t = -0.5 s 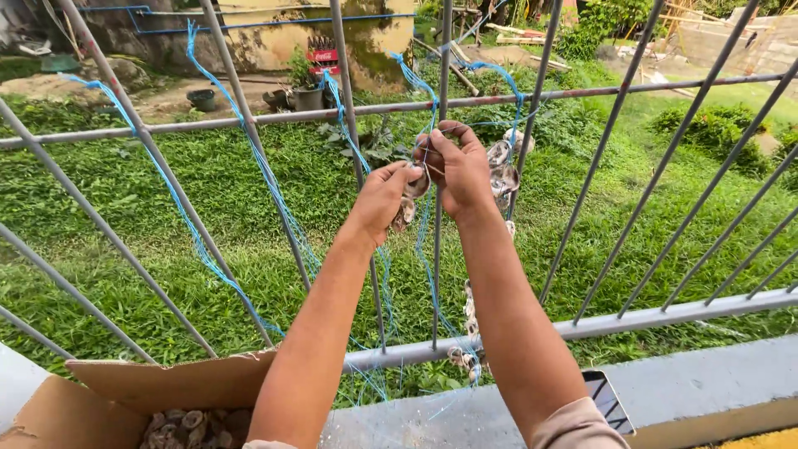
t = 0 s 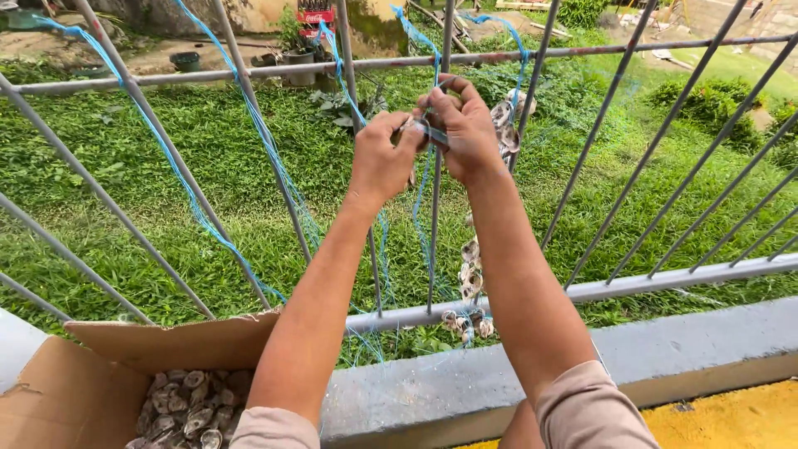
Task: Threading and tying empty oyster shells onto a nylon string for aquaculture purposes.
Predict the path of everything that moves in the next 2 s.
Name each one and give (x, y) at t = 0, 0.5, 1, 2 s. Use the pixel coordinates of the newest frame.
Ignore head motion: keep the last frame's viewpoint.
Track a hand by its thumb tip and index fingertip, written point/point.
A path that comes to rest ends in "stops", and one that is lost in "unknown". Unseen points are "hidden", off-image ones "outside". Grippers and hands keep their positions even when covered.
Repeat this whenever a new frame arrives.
oyster shell with dark rim: (418, 132) (412, 142) (418, 150) (430, 159)
blue nylon string: (428, 162) (425, 184) (427, 197) (422, 197)
small bunch of oyster shells: (408, 178) (399, 178) (405, 184) (390, 190)
left hand: (416, 128)/(416, 126) (410, 125)/(416, 140) (418, 140)/(421, 156) (391, 134)/(390, 123)
right hand: (438, 90)/(442, 76) (440, 383)/(438, 383) (466, 234)/(465, 210) (430, 200)/(421, 198)

